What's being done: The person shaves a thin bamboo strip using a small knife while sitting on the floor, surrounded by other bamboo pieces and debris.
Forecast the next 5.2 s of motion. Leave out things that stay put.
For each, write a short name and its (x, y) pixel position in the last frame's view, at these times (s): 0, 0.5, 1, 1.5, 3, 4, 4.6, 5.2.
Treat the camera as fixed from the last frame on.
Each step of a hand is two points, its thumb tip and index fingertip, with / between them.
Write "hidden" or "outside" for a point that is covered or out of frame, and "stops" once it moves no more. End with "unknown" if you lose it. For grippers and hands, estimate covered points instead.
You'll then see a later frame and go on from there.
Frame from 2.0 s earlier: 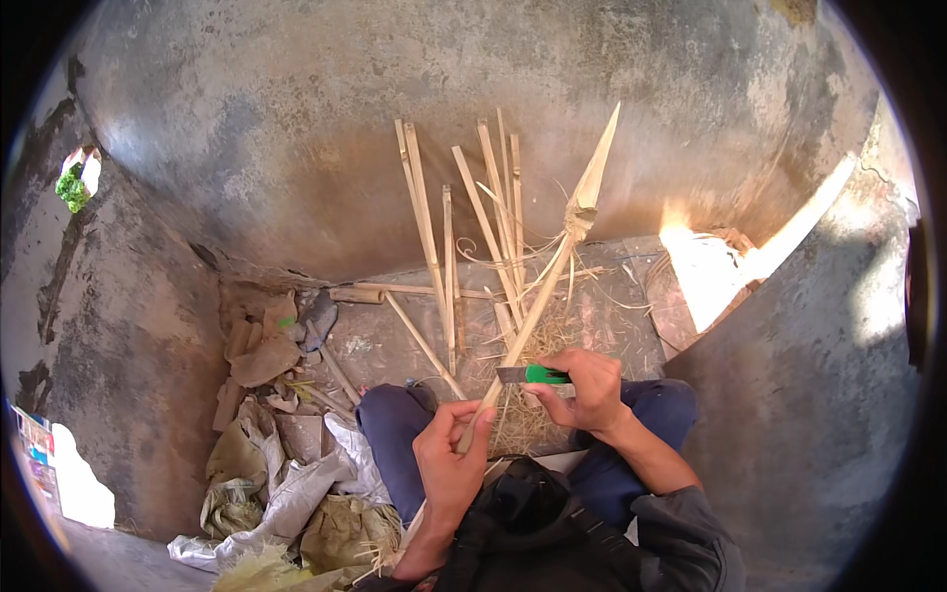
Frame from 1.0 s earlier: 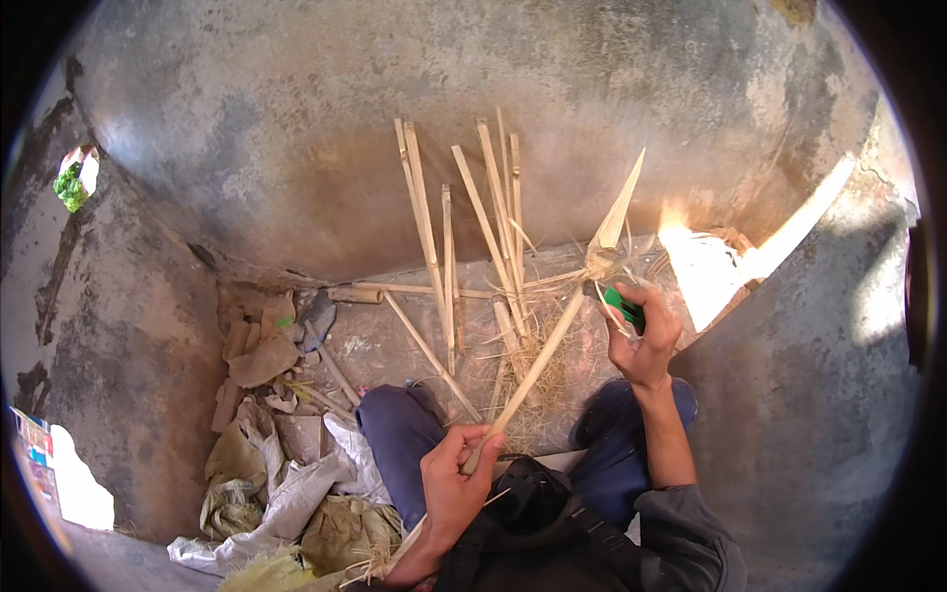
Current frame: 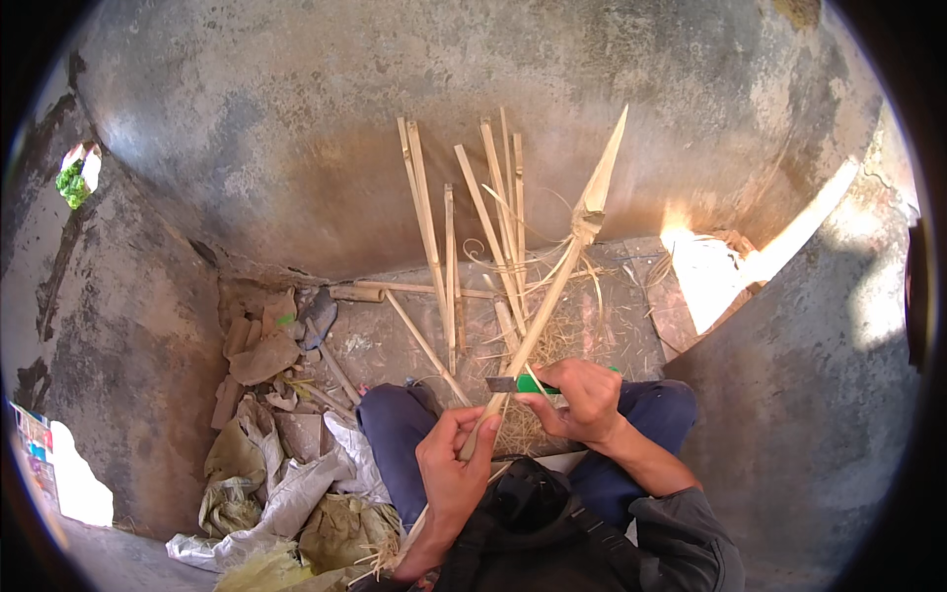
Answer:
spear-shaped bamboo stick: (542, 314) (531, 329) (541, 314) (543, 347) (533, 332) (535, 326) (540, 350) (520, 349)
green utility knife: (536, 383) (586, 343) (537, 387) (593, 330) (596, 327) (546, 372) (596, 336) (655, 318)
left hand: (493, 419)/(481, 415) (486, 430)/(482, 426) (494, 421)/(497, 410) (493, 441)/(504, 438) (497, 425)/(495, 408) (497, 424)/(493, 406) (510, 418)/(507, 391) (514, 383)/(514, 373)
right hand: (520, 395)/(541, 377) (564, 347)/(581, 334) (520, 397)/(539, 376) (572, 335)/(593, 325) (571, 335)/(587, 323) (528, 382)/(543, 364) (575, 337)/(590, 328) (655, 316)/(625, 310)

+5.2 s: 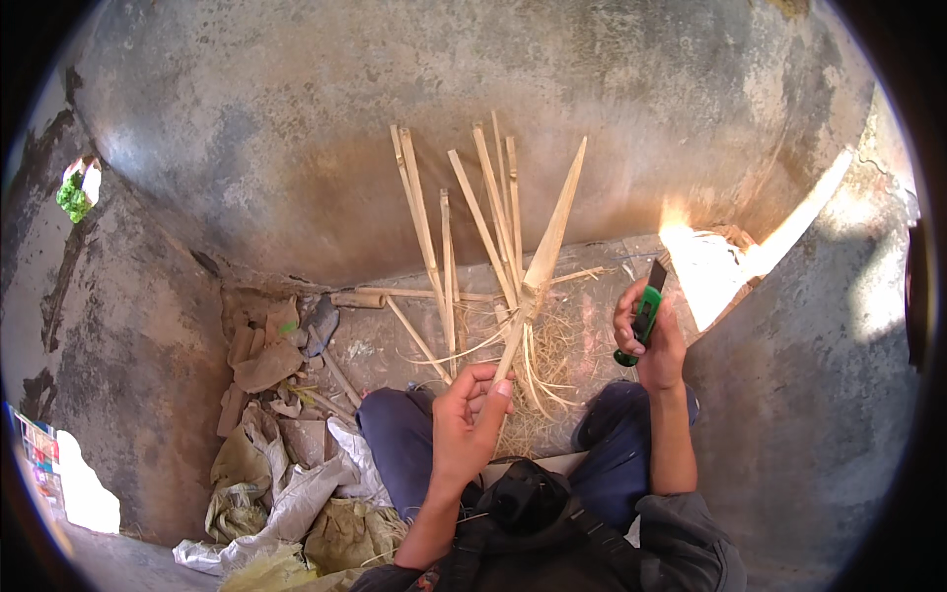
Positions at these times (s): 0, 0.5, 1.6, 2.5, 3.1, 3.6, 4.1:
spear-shaped bamboo stick: (511, 349) (505, 360) (490, 353) (495, 365) (499, 361) (508, 363) (501, 358)
green utility knife: (645, 314) (598, 339) (588, 348) (548, 364) (544, 365) (555, 364) (553, 367)
left hand: (505, 383)/(506, 373) (506, 385)/(499, 374) (506, 374)/(475, 378) (479, 353)/(495, 378) (489, 361)/(499, 376) (508, 370)/(514, 380) (492, 365)/(498, 379)
right hand: (644, 312)/(615, 307) (552, 349)/(544, 348) (547, 353)/(531, 331) (536, 370)/(533, 351) (537, 368)/(534, 353) (547, 379)/(540, 373) (540, 371)/(541, 358)

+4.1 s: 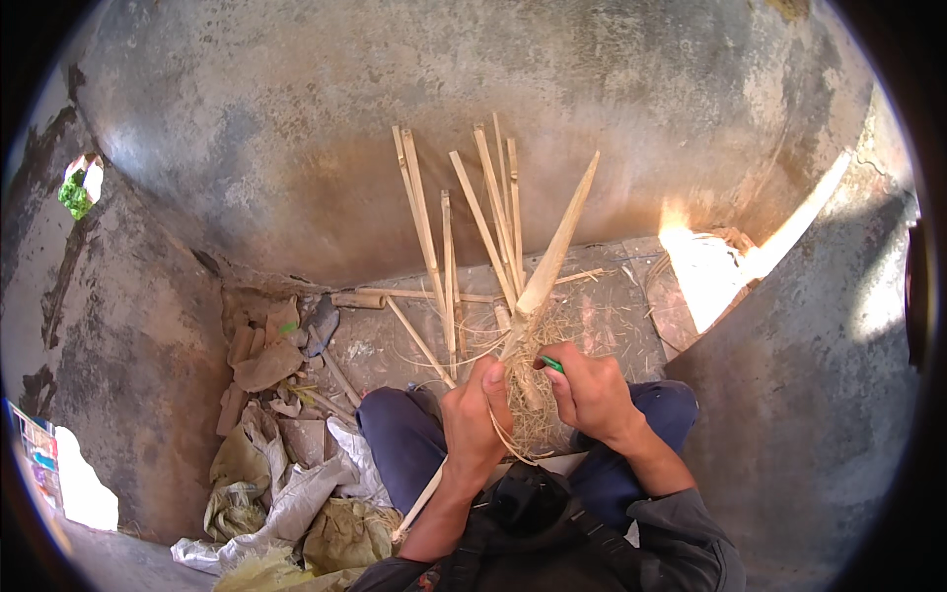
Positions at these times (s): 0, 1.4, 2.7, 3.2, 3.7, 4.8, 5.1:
green utility knife: (555, 366) (544, 363) (569, 332) (568, 328) (510, 400) (649, 279) (560, 346)
left hand: (494, 364)/(500, 378) (478, 349)/(487, 406) (542, 397)/(499, 344) (494, 410)/(475, 384) (492, 403)/(492, 387) (486, 385)/(495, 376) (492, 397)/(504, 380)
right hand: (541, 370)/(543, 357) (528, 368)/(528, 354) (517, 344)/(527, 339) (538, 323)/(539, 318) (492, 415)/(473, 389) (622, 276)/(631, 261) (547, 357)/(554, 335)

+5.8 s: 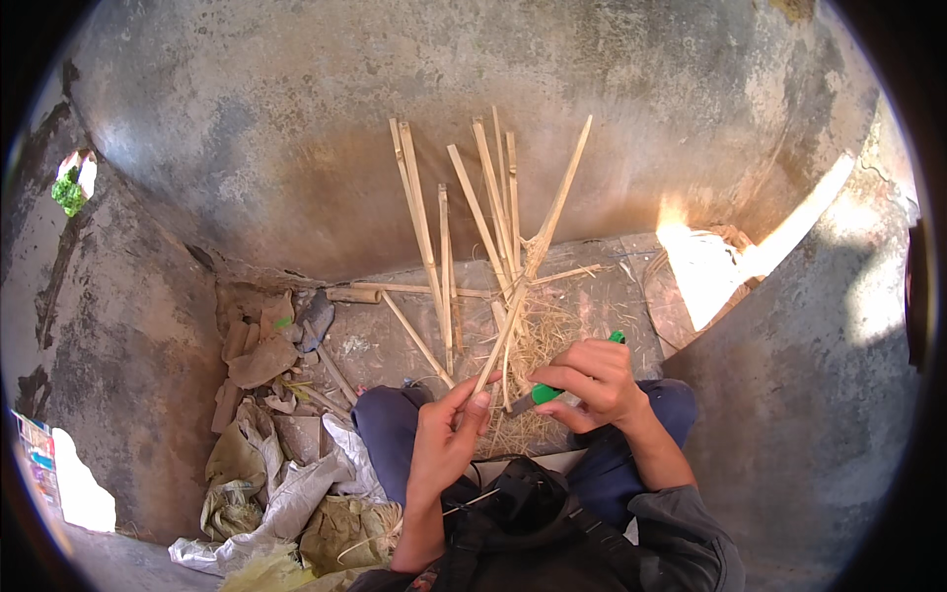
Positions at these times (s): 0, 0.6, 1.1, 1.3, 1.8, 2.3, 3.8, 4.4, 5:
spear-shaped bamboo stick: (499, 345) (529, 354) (532, 358) (530, 357) (530, 360) (527, 357) (516, 357) (528, 354) (510, 360)
green utility knife: (550, 389) (569, 338) (568, 346) (568, 345) (589, 324) (566, 344) (582, 366) (584, 333) (567, 327)
left hand: (486, 395)/(498, 376) (507, 410)/(511, 387) (504, 414)/(509, 388) (504, 412)/(506, 385) (508, 416)/(512, 395) (504, 411)/(504, 386) (500, 419)/(503, 398) (503, 423)/(497, 398) (488, 412)/(485, 394)
right hand: (531, 405)/(536, 371) (547, 348)/(564, 322) (548, 354)/(564, 329) (547, 354)/(563, 329) (566, 330)/(581, 309) (546, 351)/(562, 328) (576, 365)/(568, 345) (579, 336)/(571, 333) (563, 331)/(562, 338)

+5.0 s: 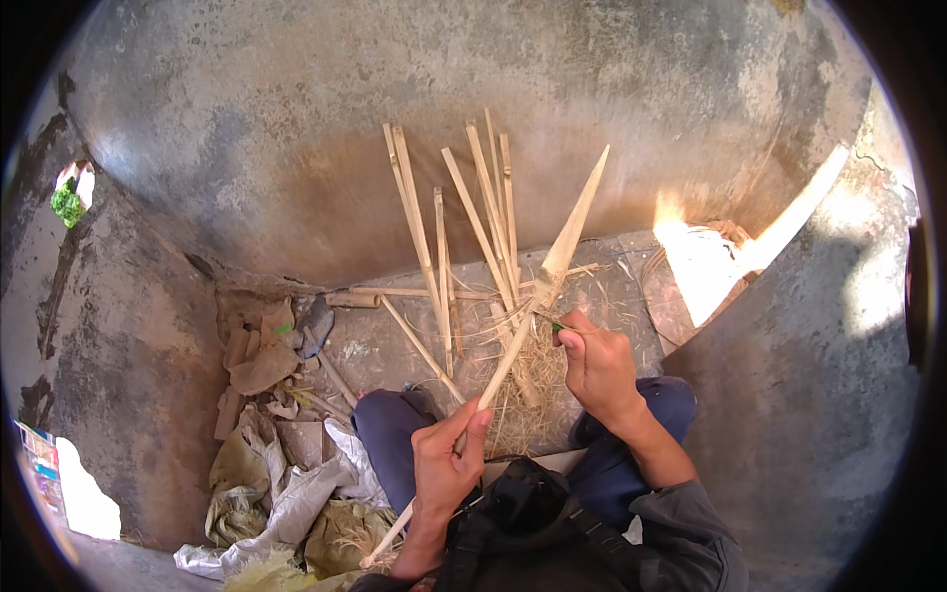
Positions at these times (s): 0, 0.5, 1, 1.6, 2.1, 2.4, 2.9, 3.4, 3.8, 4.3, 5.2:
spear-shaped bamboo stick: (506, 361) (491, 349) (518, 354) (522, 355) (508, 356) (512, 359) (515, 365) (514, 363) (498, 354) (510, 351) (514, 353)
green utility knife: (561, 327) (583, 331) (575, 325) (578, 335) (557, 328) (580, 344) (593, 328) (600, 358) (581, 337) (526, 373) (536, 368)
left hand: (485, 414)/(481, 396) (471, 401)/(490, 394) (485, 409)/(506, 411) (489, 419)/(497, 404) (481, 414)/(487, 402) (488, 416)/(500, 405) (495, 409)/(497, 398) (481, 411)/(507, 418) (466, 401)/(495, 421) (487, 406)/(496, 414) (489, 414)/(497, 402)
right hand: (557, 331)/(556, 338) (570, 333)/(573, 325) (573, 329)/(566, 324) (564, 337)/(565, 328) (557, 325)/(547, 339) (586, 319)/(563, 366) (542, 333)/(544, 325) (565, 355)/(541, 342) (557, 348)/(561, 320) (512, 387)/(519, 360) (521, 378)/(531, 350)

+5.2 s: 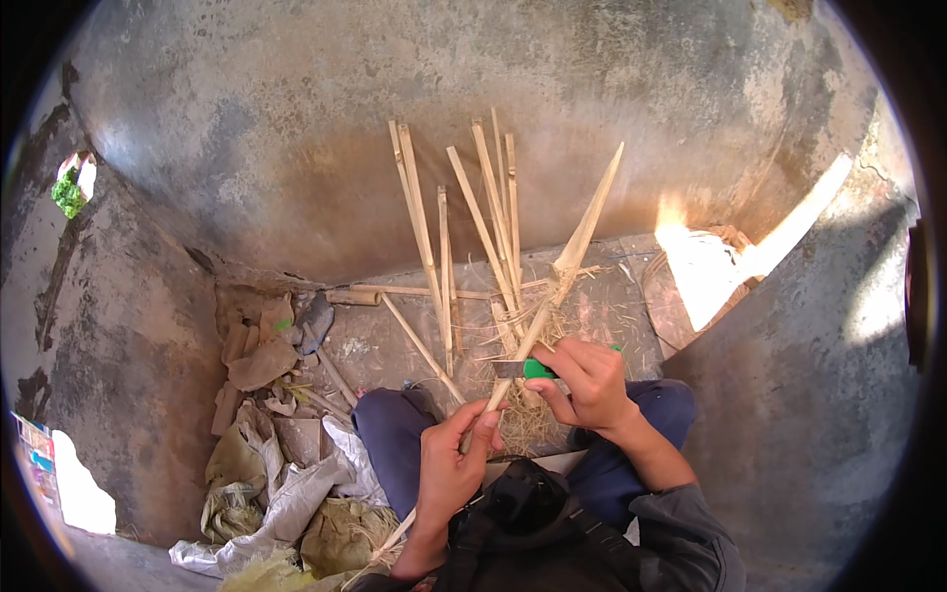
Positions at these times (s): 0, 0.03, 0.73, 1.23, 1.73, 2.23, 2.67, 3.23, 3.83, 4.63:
spear-shaped bamboo stick: (519, 354) (519, 354) (516, 364) (514, 361) (517, 363) (515, 363) (516, 356) (481, 350) (492, 355) (509, 346)
green utility knife: (542, 369) (540, 370) (568, 332) (591, 348) (578, 333) (574, 331) (562, 329) (605, 315) (653, 337) (534, 357)
left hand: (493, 414)/(502, 402) (494, 414)/(502, 402) (491, 425)/(499, 417) (488, 423)/(497, 414) (488, 423)/(494, 413) (487, 422)/(493, 405) (494, 427)/(490, 407) (459, 399)/(485, 403) (475, 395)/(494, 406) (493, 404)/(496, 392)
right hand: (527, 378)/(537, 351) (524, 382)/(535, 354) (555, 338)/(563, 321) (593, 346)/(568, 353) (578, 338)/(563, 336) (575, 336)/(567, 334) (566, 331)/(551, 345) (576, 320)/(603, 267) (635, 346)/(642, 307) (530, 363)/(537, 340)

